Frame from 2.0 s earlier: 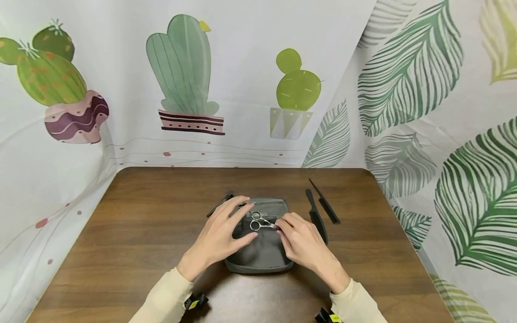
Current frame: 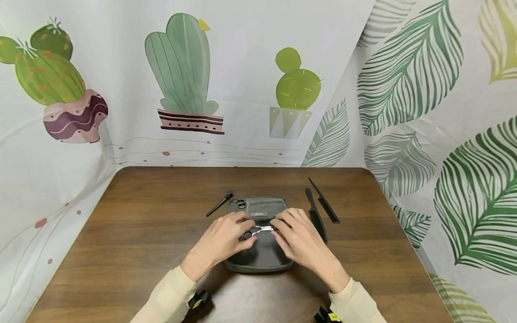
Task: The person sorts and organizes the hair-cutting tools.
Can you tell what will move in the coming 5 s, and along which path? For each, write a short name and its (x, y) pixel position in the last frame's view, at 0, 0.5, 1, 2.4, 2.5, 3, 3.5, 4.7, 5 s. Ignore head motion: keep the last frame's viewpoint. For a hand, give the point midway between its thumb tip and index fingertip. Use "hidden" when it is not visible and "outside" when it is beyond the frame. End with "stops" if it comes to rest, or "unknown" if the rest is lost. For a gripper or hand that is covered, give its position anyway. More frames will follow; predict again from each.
silver hair scissors: (264, 229) (253, 219) (235, 214) (217, 216) (218, 216) (218, 216) (220, 216) stops
left hand: (250, 230) (233, 224) (218, 219) (202, 219) (202, 219) (204, 217) (206, 216) stops
right hand: (266, 226) (279, 213) (277, 218) stops

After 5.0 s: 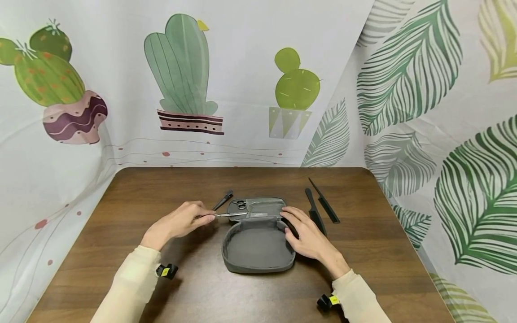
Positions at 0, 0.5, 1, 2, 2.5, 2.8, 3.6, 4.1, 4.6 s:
silver hair scissors: (223, 215) (222, 214) (227, 214) (243, 212) (251, 211) (255, 211) stops
left hand: (210, 216) (208, 213) (212, 213) (231, 210) (237, 210) (240, 209) (242, 210) (244, 208) (239, 208)

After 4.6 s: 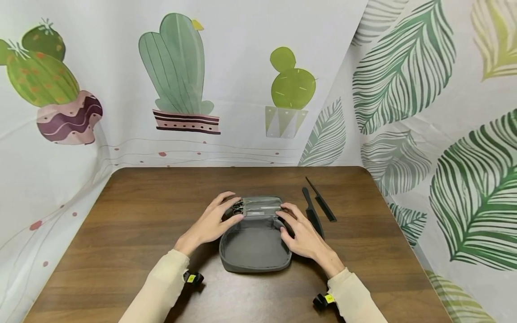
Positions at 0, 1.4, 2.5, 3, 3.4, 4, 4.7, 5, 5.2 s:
left hand: (236, 207) (228, 241) (225, 240) (216, 210) (216, 202) (216, 203) (210, 207) (212, 201) (215, 199)
right hand: (273, 219) (273, 219) (273, 243) stops

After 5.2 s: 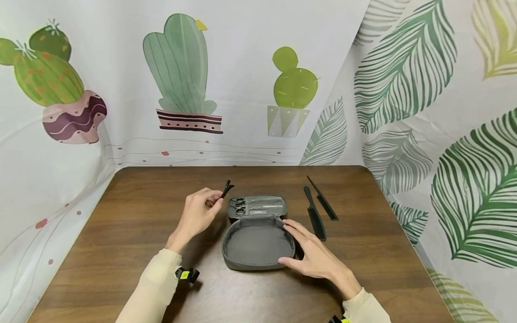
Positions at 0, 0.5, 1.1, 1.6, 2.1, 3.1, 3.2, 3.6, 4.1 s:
black hair clip: (224, 194) (229, 196) (236, 193) (241, 195) (244, 196) (251, 201) (251, 201) (257, 197) (261, 198)
left hand: (218, 197) (224, 196) (232, 194) (237, 194) (239, 195) (242, 197) (243, 198) (234, 189) (225, 184)
right hand: (276, 240) (275, 240) (277, 235) (267, 216) (247, 207) (250, 208) (250, 207) (256, 202) (260, 207)

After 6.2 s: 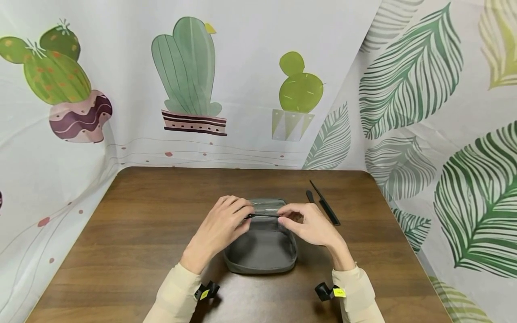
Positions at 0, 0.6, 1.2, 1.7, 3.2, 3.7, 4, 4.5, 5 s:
black hair clip: (263, 215) (254, 207) (256, 220) (259, 229) (262, 232) stops
left hand: (246, 214) (232, 211) (236, 224) (240, 231) (241, 232) (248, 233) (247, 228) (235, 237) (233, 242)
right hand: (272, 218) (280, 218) (282, 238) (280, 244) (281, 245) unknown

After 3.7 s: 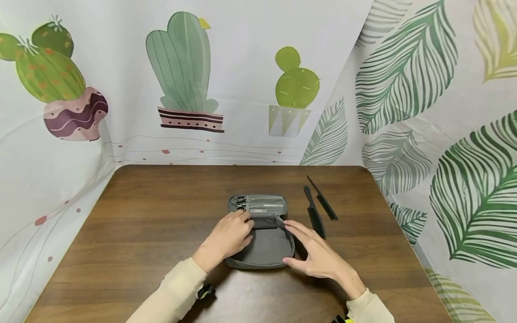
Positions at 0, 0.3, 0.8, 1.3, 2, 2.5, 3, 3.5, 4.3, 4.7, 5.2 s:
black rat-tail comb: (322, 198) (322, 198) (322, 198) (322, 198) (322, 198) (322, 198) (322, 198) (323, 198) (326, 199) (325, 189) (300, 183)
left hand: (246, 229) (245, 224) (233, 233) (231, 239) stops

